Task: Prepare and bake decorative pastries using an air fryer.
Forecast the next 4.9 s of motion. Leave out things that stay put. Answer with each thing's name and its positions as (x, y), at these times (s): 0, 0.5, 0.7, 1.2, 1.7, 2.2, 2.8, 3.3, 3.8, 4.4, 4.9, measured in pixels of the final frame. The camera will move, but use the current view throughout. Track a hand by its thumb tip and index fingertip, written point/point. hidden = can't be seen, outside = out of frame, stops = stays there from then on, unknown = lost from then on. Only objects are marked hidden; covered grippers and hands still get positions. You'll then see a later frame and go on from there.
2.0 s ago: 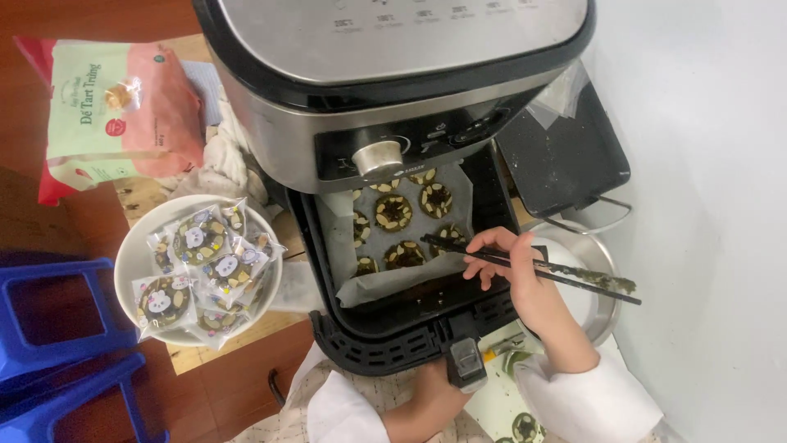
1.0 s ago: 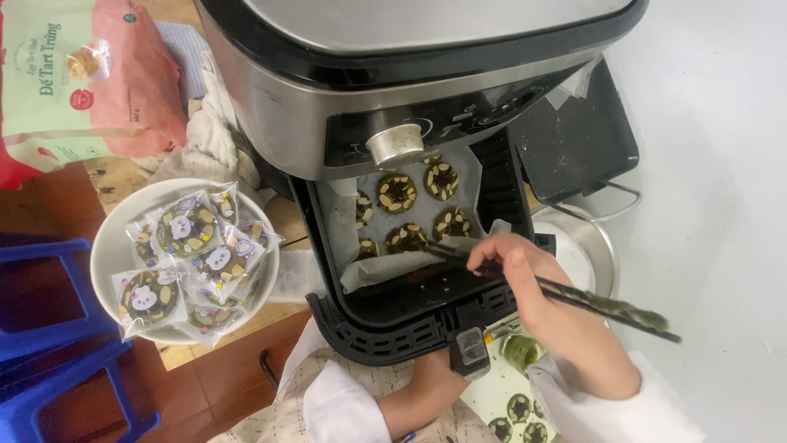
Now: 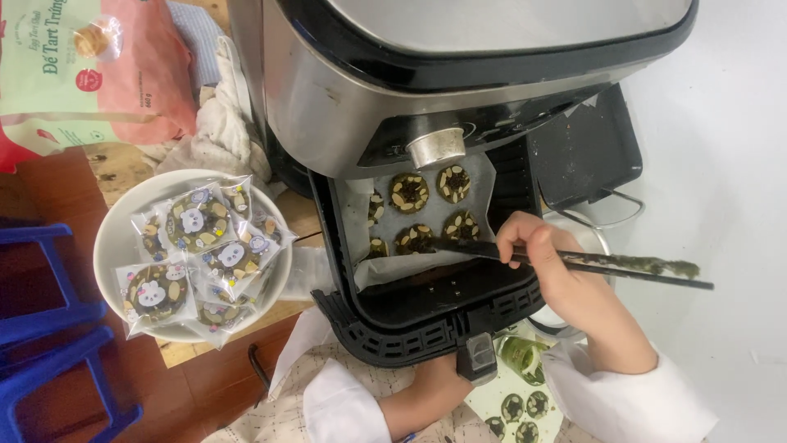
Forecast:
pair of black chopsticks: (568, 261) (524, 253) (519, 250) (520, 235) (540, 208) (525, 213) (541, 211) (541, 221) (658, 214) (711, 164) (733, 185)
green almond-topped cookie: (416, 241) (416, 241) (416, 241) (416, 241) (407, 237) (405, 238) (407, 252) (413, 254) (508, 217) (589, 156) (589, 156)
left hand: (480, 372)/(477, 338) (481, 373)/(479, 344) (484, 371)/(477, 344) (482, 368)/(473, 342) (477, 368)/(472, 341) (481, 369)/(472, 342) (476, 365)/(474, 331) (486, 361)/(482, 329) (487, 355)/(479, 330) (491, 351)/(484, 353) (487, 349)/(480, 342)
right hand: (544, 230)/(515, 263) (491, 220)/(485, 236) (469, 216)/(473, 233) (496, 198)/(470, 229) (518, 174)/(478, 222) (505, 177)/(467, 218) (527, 176)/(478, 224) (515, 183)/(483, 236) (684, 170)/(630, 214) (709, 142)/(651, 152) outside/(693, 186)

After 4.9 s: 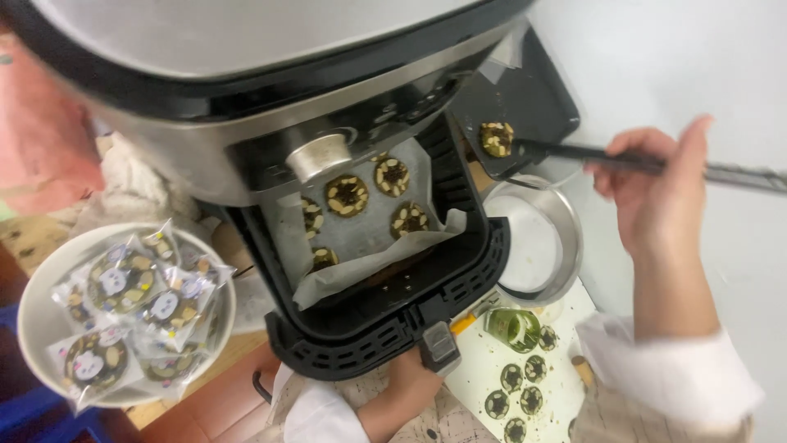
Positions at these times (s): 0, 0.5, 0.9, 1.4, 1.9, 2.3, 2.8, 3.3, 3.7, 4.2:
pair of black chopsticks: (652, 164) (465, 249) (466, 273) (476, 282) (464, 282) (473, 266) (453, 251) (468, 236) (476, 236) (464, 241)
green almond-topped cookie: (322, 260) (322, 260) (322, 260) (322, 260) (322, 260) (322, 260) (322, 260) (336, 270) (330, 279) (331, 262)
left hand: (454, 347)/(448, 339) (469, 359)/(459, 331) stops
right hand: (710, 131)/(618, 167) (432, 213)/(408, 240) (421, 242)/(411, 288) (420, 247)/(409, 293) (413, 248)/(409, 302) (435, 224)/(410, 267) (432, 212)/(400, 251) (460, 192)/(414, 247) (457, 192)/(413, 256) (443, 199)/(404, 253)

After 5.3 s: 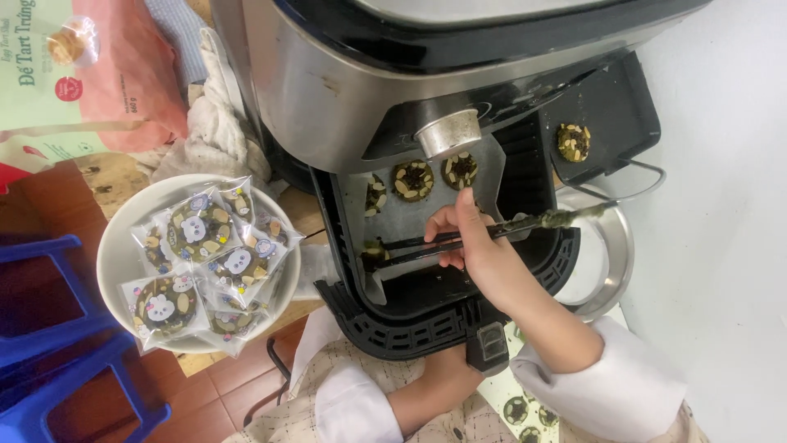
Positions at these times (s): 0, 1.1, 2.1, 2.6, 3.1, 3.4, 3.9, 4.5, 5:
pair of black chopsticks: (494, 233) (718, 211) (720, 171) (564, 251) (576, 221) (555, 216) (567, 215) (533, 223) (525, 213)
green almond-topped cookie: (374, 252) (593, 177) (601, 145) stops
green almond-topped cookie: (463, 220) (463, 220) (463, 220) (463, 220) (463, 220) (459, 219) (429, 234) (391, 240) (395, 234)
right hand: (472, 190)/(434, 246) (766, 196)/(712, 211) outside/(708, 172) (536, 216)/(509, 227) (559, 183)/(514, 206) (534, 181)/(504, 214) (559, 179)/(500, 223) (542, 181)/(474, 231) (538, 169)/(470, 221)

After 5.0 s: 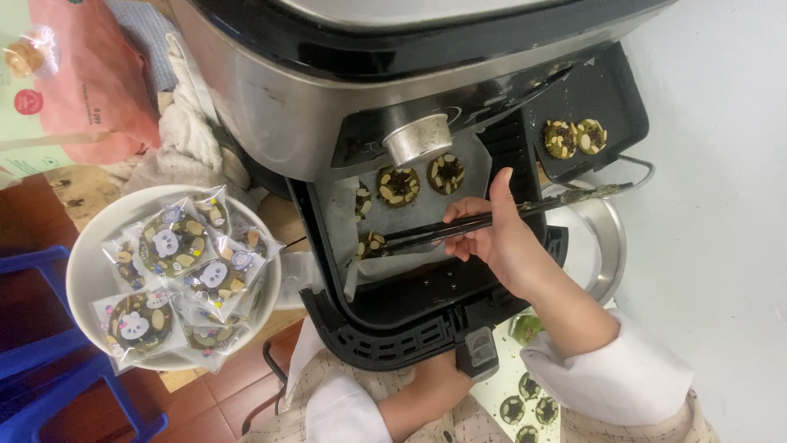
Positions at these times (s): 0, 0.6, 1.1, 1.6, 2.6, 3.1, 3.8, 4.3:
pair of black chopsticks: (504, 215) (521, 211) (525, 222) (542, 232) (497, 233) (592, 230) (711, 148) (718, 146)
green almond-topped cookie: (370, 245) (369, 266) (378, 290) (385, 257) (369, 270) (446, 250) (633, 88) (621, 98)
left hand: (486, 360)/(475, 329) (486, 360)/(477, 329) (486, 356)/(475, 319) (489, 362)/(479, 325) (490, 362)/(479, 331) (481, 360)/(470, 330) (471, 367)/(465, 346) unknown
right hand: (513, 170)/(449, 226) (527, 161)/(465, 234) (508, 182)/(463, 262) (515, 194)/(468, 258) (478, 193)/(434, 250) (610, 182)/(540, 230) (726, 140)/(682, 129) (750, 131)/(691, 128)

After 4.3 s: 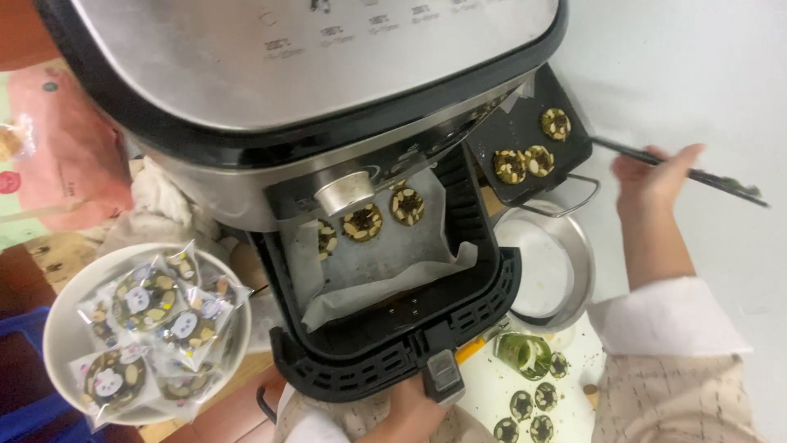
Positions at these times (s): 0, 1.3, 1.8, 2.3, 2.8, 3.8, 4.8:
pair of black chopsticks: (676, 170) (471, 340) (477, 273) (468, 263) (443, 266) (645, 222) (641, 327)
green almond-topped cookie: (362, 221) (362, 221) (362, 221) (338, 286) (336, 301) (520, 192) (516, 161)
right hand: (704, 154)/(649, 152) (428, 302)/(404, 326) (460, 230)/(425, 244) (459, 222)/(413, 260) (440, 221)/(402, 274) (662, 192)/(615, 205) (640, 273)/(538, 283)

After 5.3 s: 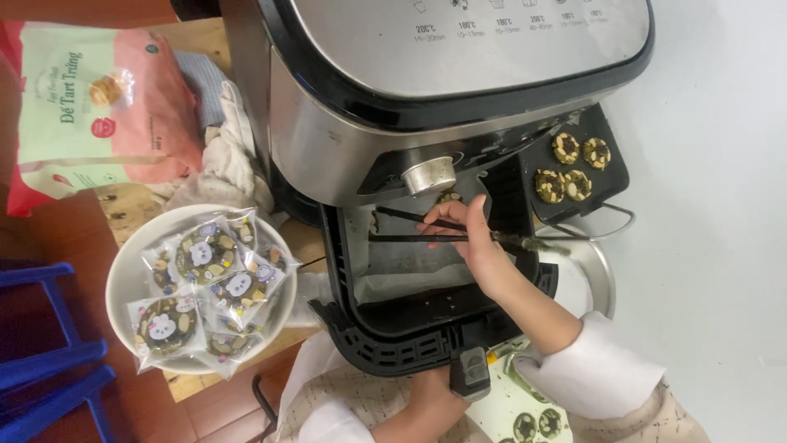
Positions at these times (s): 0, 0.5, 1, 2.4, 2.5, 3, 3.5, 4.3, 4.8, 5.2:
pair of black chopsticks: (470, 233) (472, 229) (486, 229) (507, 236) (512, 242) (494, 256) (496, 240) (673, 206) (675, 174) (697, 259)
green almond-topped cookie: (374, 224) (385, 256) (388, 261) (390, 269) (390, 273) (385, 278) (389, 261) (571, 168) (548, 141) (548, 141)
left hand: (479, 379)/(472, 361) (485, 381)/(481, 365) (486, 381)/(481, 364) (493, 380)/(488, 367) (490, 380)/(484, 365) (485, 379)/(476, 357) (488, 378)/(481, 363) (484, 381)/(476, 363) (484, 377)/(479, 359) (488, 376)/(482, 355)
right hand: (485, 197)/(428, 225) (490, 189)/(431, 230) (503, 185)/(448, 235) (522, 189)/(470, 251) (525, 196)/(472, 258) (489, 215)/(447, 274) (487, 207)/(444, 254) (672, 194)/(637, 189) (682, 148)/(624, 152) (727, 220)/(612, 244)

